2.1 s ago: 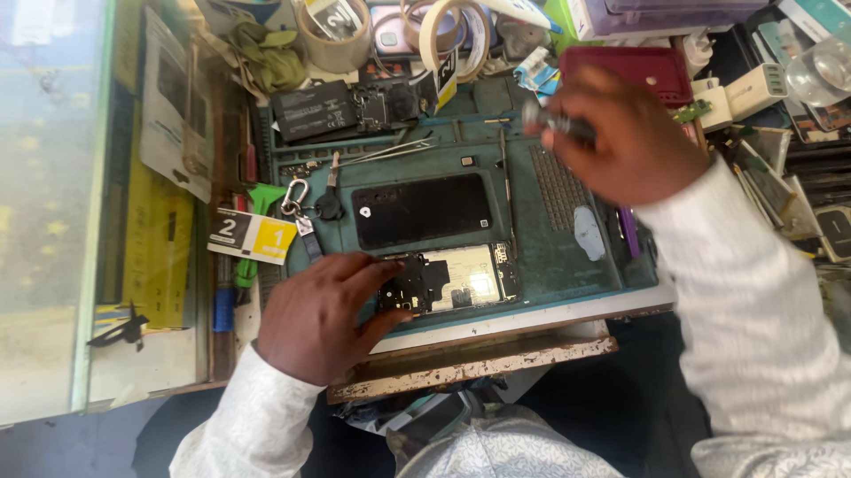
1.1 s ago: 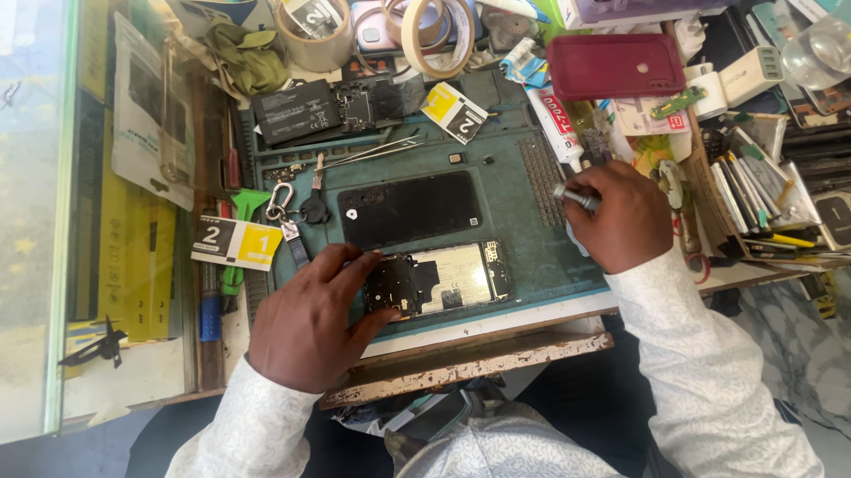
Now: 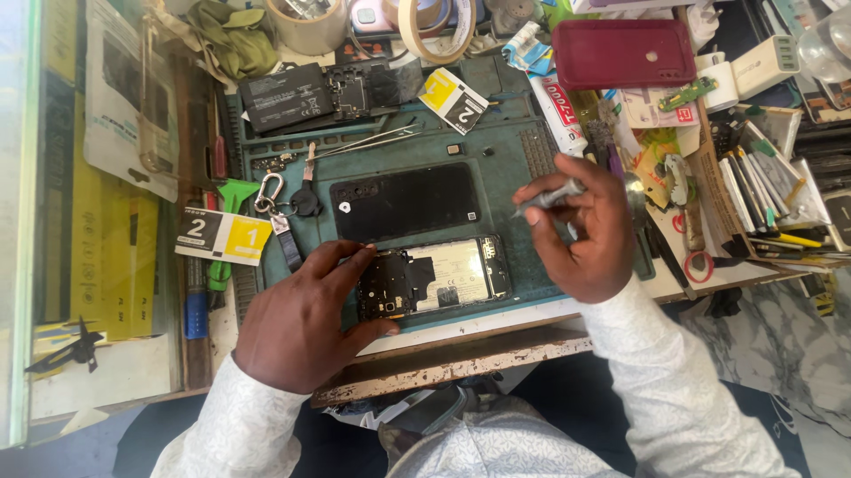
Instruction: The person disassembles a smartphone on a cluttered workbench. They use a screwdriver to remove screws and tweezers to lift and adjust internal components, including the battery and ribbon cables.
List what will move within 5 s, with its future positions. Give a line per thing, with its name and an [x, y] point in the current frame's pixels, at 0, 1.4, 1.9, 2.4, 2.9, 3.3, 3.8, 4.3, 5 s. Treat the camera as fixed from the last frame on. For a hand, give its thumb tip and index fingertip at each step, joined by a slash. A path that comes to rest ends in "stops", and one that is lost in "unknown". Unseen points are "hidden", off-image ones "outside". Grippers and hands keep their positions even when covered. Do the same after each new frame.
grey precision screwdriver: [552, 198] [468, 138] [489, 208] [477, 172] [478, 190] [462, 179] [503, 133] [579, 171] [571, 244]
small square phone component: [453, 149] [447, 151] [449, 170] [448, 190] [447, 183] [447, 177] [446, 170] stops
left hand: [390, 329]/[370, 242] [387, 332]/[366, 241] [385, 334]/[364, 242] [387, 333]/[367, 242] [384, 340]/[368, 252] [395, 324]/[365, 238] [399, 315]/[374, 230] stops
right hand: [531, 211]/[562, 157] [451, 157]/[462, 148] [462, 182]/[463, 177] [454, 194]/[455, 186] [451, 201]/[449, 184] [463, 194]/[448, 176] [482, 138]/[470, 129] [591, 147]/[556, 161] [545, 249]/[559, 230]

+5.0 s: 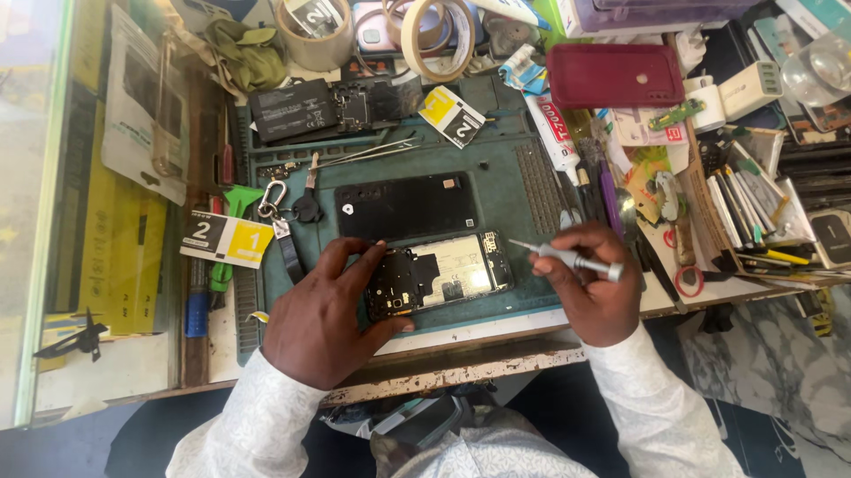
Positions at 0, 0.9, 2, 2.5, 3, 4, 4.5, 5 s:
grey precision screwdriver: [569, 258] [550, 290] [500, 300] [480, 292] [567, 266] [559, 246] [551, 249] [552, 274]
right hand: [544, 262]/[558, 244] [525, 298]/[518, 275] [498, 302]/[484, 283] [485, 297]/[488, 275] [544, 270]/[569, 269] [543, 253]/[537, 251] [536, 256]/[530, 256] [528, 293]/[520, 278]

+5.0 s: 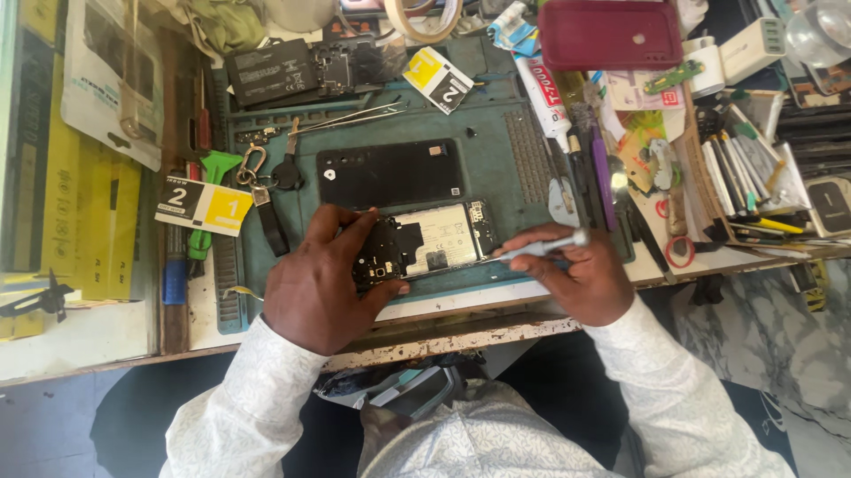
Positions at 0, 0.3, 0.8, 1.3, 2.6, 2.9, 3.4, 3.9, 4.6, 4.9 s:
grey precision screwdriver: [543, 247] [552, 240] [549, 251] [560, 263] [508, 265] [527, 249] [540, 234] [545, 218] [522, 209] [522, 209]
left hand: [401, 289]/[372, 212] [402, 291]/[374, 214] [403, 292]/[371, 212] [400, 292]/[372, 213] [400, 298]/[369, 219] [401, 297]/[370, 218] [405, 296]/[376, 217] [407, 293]/[381, 216] [394, 285]/[378, 208] [443, 268]/[434, 202]
right hand: [518, 266]/[510, 251] [528, 253]/[523, 241] [515, 258]/[516, 250] [523, 263]/[522, 253] [506, 269]/[508, 249] [529, 266]/[519, 250] [533, 240]/[539, 233] [540, 230]/[539, 201] [553, 207]/[570, 184] [571, 248]/[585, 230]

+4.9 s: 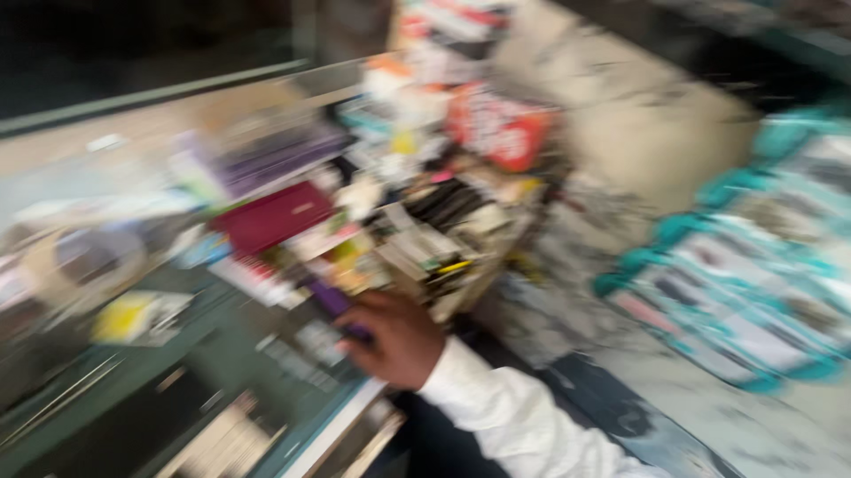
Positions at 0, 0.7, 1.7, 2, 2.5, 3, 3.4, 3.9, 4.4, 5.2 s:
metal tweezers: [60, 401] [60, 401] [60, 401] [60, 401] [35, 405] [24, 380] [280, 421] [310, 400] [325, 377] [306, 367]
opened smartphone with exposed battery: [221, 443] [221, 443] [221, 443] [221, 443] [221, 443] [221, 443] [221, 443] [218, 452] [222, 443] [235, 427]
left hand: [261, 442]/[214, 388] outside/[138, 453] outside/[119, 477] outside [32, 462]/outside outside outside outside outside [267, 447]/[187, 410]
right hand: [344, 348]/[347, 326] [402, 278]/[395, 267] [312, 346]/[303, 324] [290, 379]/[292, 369] [283, 419]/[294, 411] [282, 400]/[296, 398] [280, 443]/[260, 411] [302, 422]/[287, 402] [325, 394]/[298, 359] [303, 379]/[285, 364]

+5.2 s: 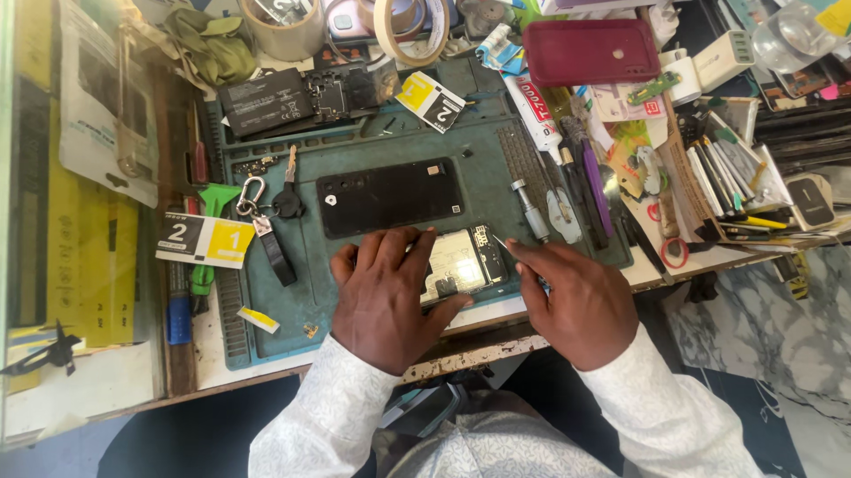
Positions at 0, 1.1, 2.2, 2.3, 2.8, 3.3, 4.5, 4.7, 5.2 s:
metal tweezers: [521, 258] [499, 240] [514, 243] [514, 245] [513, 264] [508, 247] [487, 253] [481, 256] [470, 254]
opened smartphone with exposed battery: [437, 267] [437, 268] [430, 271] [430, 271] [430, 271] [430, 271] [406, 293] [395, 293] [394, 292]
left hand: [467, 303]/[425, 231] [458, 307]/[425, 232] [477, 227]/[476, 226] [474, 228]/[474, 228] [447, 207]/[448, 206] [290, 354]/[291, 349] [373, 345]/[344, 263] [351, 334]/[337, 256] [351, 333]/[334, 249]
right hand: [522, 268]/[511, 244] [507, 249]/[488, 226] [518, 251]/[505, 228] [517, 254]/[506, 227] [511, 272]/[501, 244] [504, 258]/[495, 228] [498, 263]/[479, 247] [496, 267]/[476, 254] [485, 266]/[462, 256]

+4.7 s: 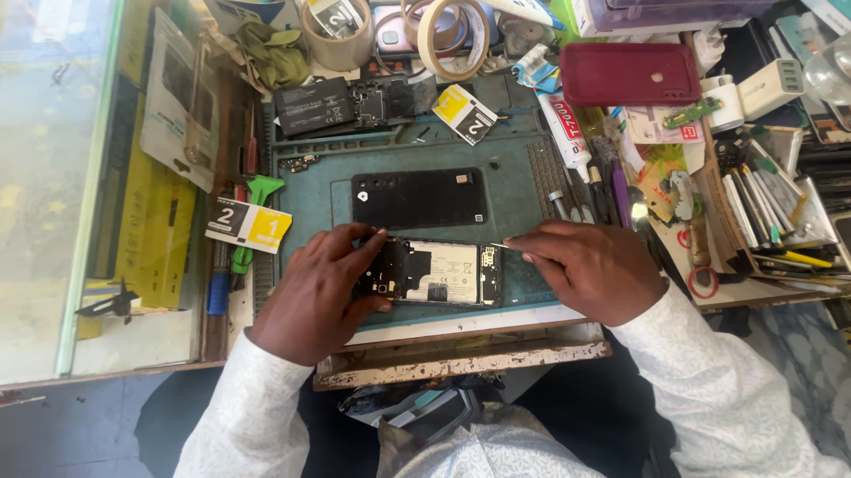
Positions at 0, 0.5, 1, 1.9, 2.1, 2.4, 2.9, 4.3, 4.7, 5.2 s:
metal tweezers: [519, 250] [507, 245] [514, 244] [506, 248] [510, 246] [518, 248] [514, 246] [478, 247] [500, 245] [517, 308]
left hand: [387, 305]/[382, 231] [386, 304]/[380, 224] [386, 304]/[380, 227] [389, 306]/[385, 228] [387, 306]/[383, 226] [389, 307]/[382, 225] [388, 306]/[379, 227] [383, 312]/[370, 228] [386, 319]/[353, 233] [396, 320]/[360, 229]
right hand: [532, 259]/[513, 245] [521, 257]/[500, 245] [529, 256]/[510, 242] [525, 258]/[500, 244] [517, 252]/[498, 239] [522, 257]/[507, 243] [519, 251]/[503, 241] [479, 252]/[466, 245] [497, 253]/[485, 236] [524, 315]/[510, 299]

